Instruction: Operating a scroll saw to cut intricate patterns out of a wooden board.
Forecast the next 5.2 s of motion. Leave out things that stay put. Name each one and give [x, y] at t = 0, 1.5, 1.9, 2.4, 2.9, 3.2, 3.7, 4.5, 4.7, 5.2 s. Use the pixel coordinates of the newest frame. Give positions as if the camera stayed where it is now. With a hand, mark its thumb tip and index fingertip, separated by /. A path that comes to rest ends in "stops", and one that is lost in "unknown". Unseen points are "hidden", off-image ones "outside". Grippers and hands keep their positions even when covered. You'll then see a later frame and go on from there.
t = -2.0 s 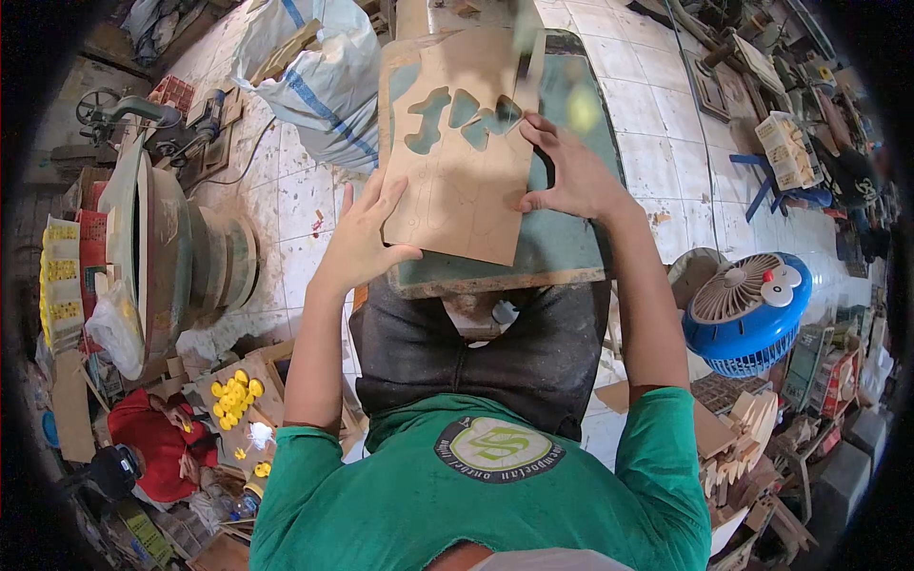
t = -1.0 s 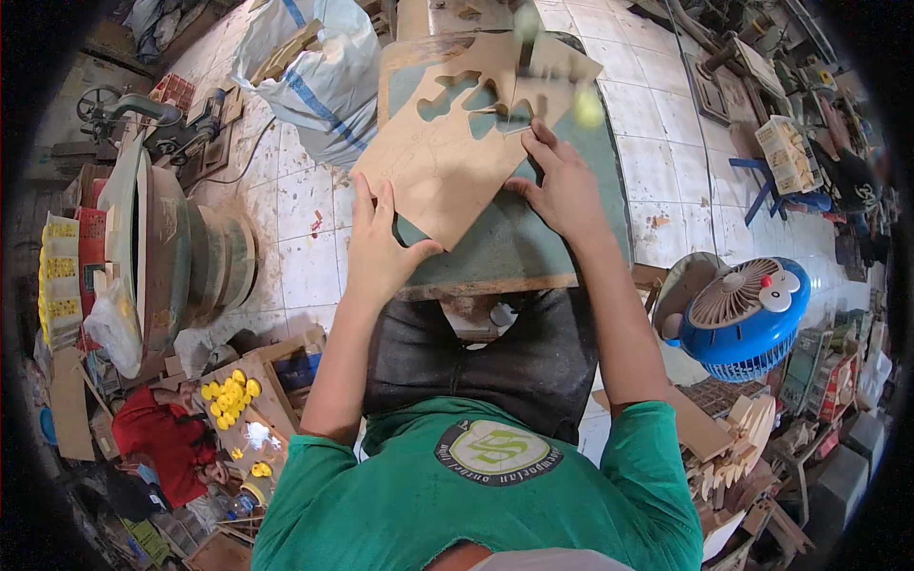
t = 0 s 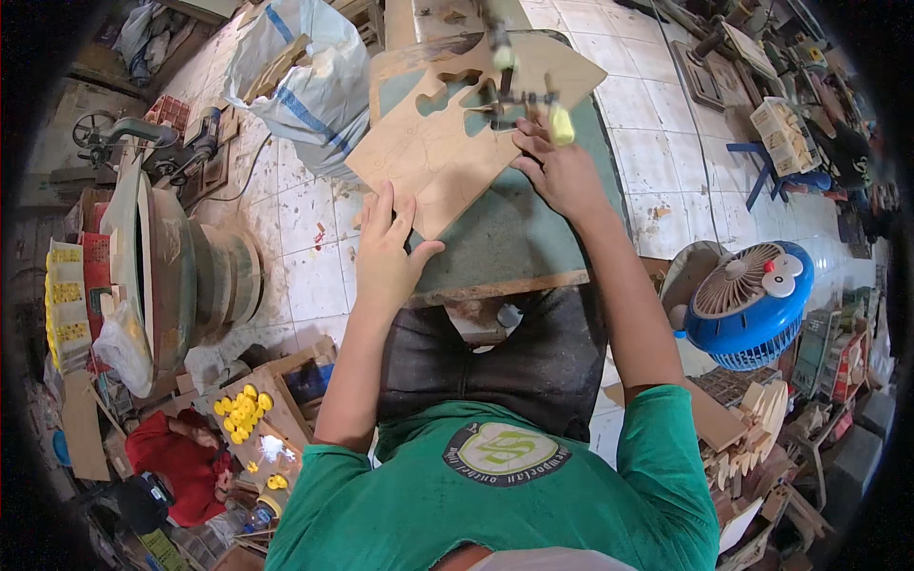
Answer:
wooden board with cut-out patterns: [470, 113] [474, 104] [476, 99] [477, 97] [484, 97] [488, 93] [497, 100] [513, 100] [523, 100] [537, 105]
left hand: [439, 247]/[410, 200] [438, 234]/[409, 184] [438, 231]/[409, 183] [431, 223]/[406, 174] [422, 207]/[406, 159] [425, 198]/[402, 158] [427, 187]/[404, 147] [420, 160]/[408, 120] [420, 151]/[412, 114] [462, 146]/[410, 117]
right hand: [514, 163]/[517, 137] [516, 153]/[520, 131] [515, 151]/[519, 131] [514, 151]/[518, 129] [517, 152]/[521, 131] [525, 148]/[507, 124] [527, 147]/[510, 125] [525, 152]/[518, 127] [526, 155]/[522, 130] [534, 161]/[524, 140]

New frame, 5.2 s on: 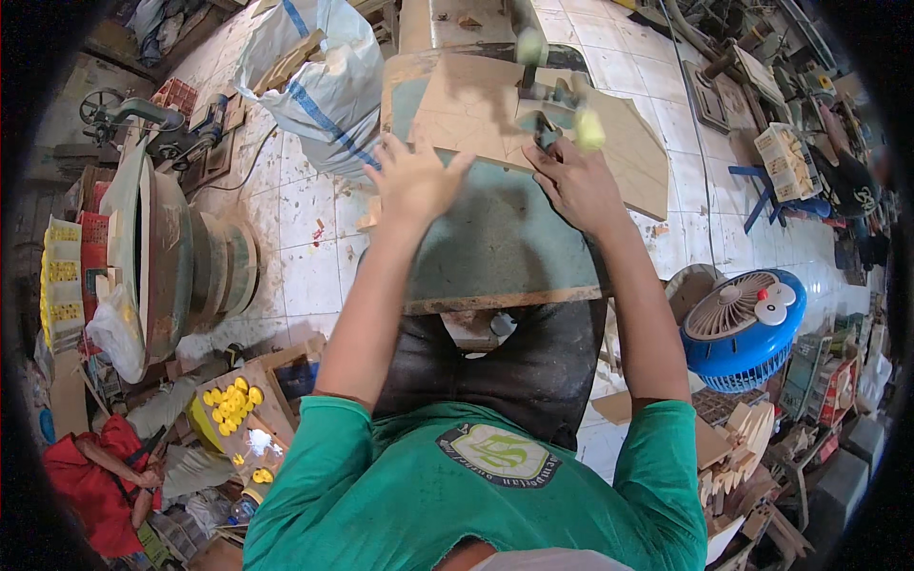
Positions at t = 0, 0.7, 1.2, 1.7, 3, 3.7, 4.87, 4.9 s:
wooden board with cut-out patterns: [543, 120] [560, 142] [563, 153] [570, 159] [569, 171] [576, 180] [590, 163] [590, 162]
left hand: [466, 155]/[416, 123] [486, 142]/[431, 94] [488, 140]/[451, 87] [492, 139]/[463, 81] [497, 135]/[485, 78] [487, 203]/[498, 179] [520, 187]/[510, 175] [518, 189]/[507, 177]
right hand: [537, 175]/[528, 154] [530, 185]/[528, 156] [526, 188]/[527, 158] [521, 190]/[526, 163] [511, 189]/[523, 170] [624, 241]/[659, 224] [682, 200]/[687, 186] [682, 203]/[686, 189]

